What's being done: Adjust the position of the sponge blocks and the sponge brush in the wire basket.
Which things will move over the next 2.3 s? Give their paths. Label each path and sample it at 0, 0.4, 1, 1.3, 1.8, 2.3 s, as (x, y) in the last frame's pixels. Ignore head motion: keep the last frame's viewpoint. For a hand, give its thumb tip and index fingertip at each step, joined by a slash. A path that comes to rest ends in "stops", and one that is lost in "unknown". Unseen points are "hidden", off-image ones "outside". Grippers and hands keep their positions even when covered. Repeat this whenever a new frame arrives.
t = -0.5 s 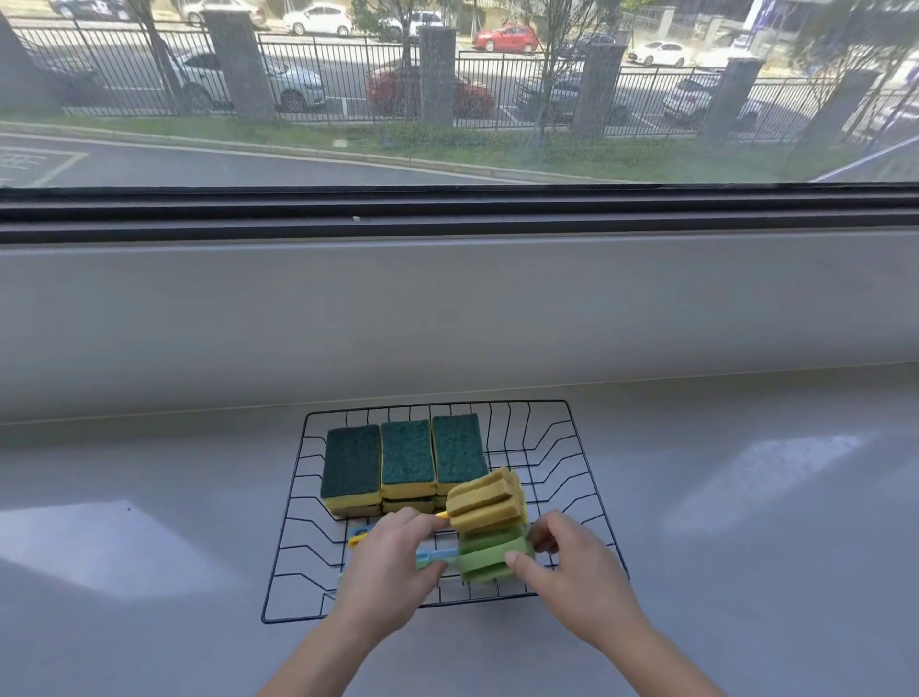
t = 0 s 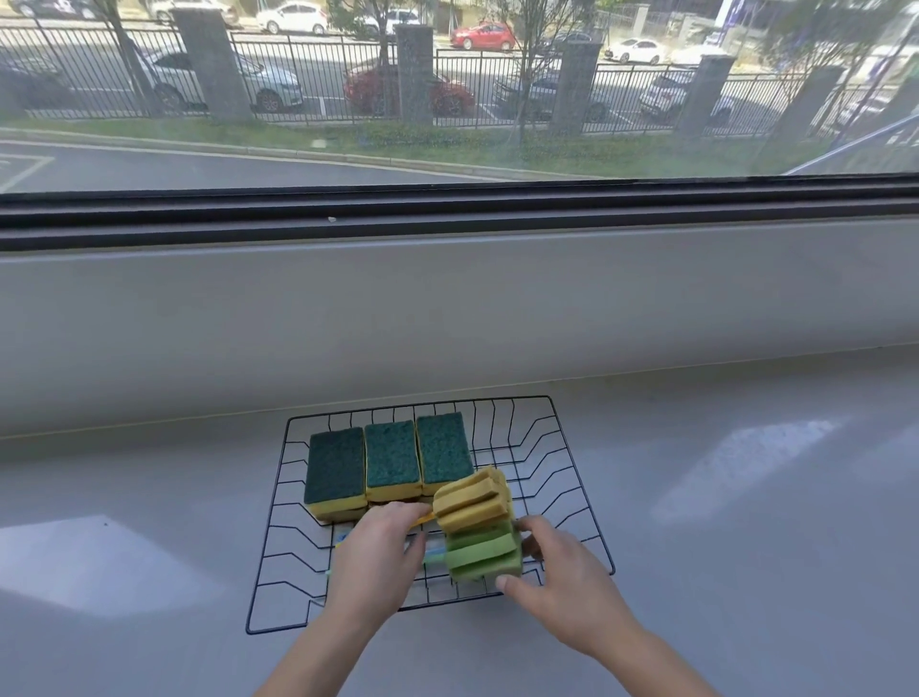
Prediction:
left hand: (425, 524)/(435, 502) (421, 530)/(438, 515) (404, 536)/(419, 506) (314, 535)/(298, 496) (328, 536)/(298, 487) (327, 531)/(296, 484)
right hand: (498, 576)/(506, 526) (503, 575)/(511, 528) (519, 462)/(502, 460) (497, 462)/(479, 489) (502, 459)/(482, 488) (523, 460)/(505, 459)

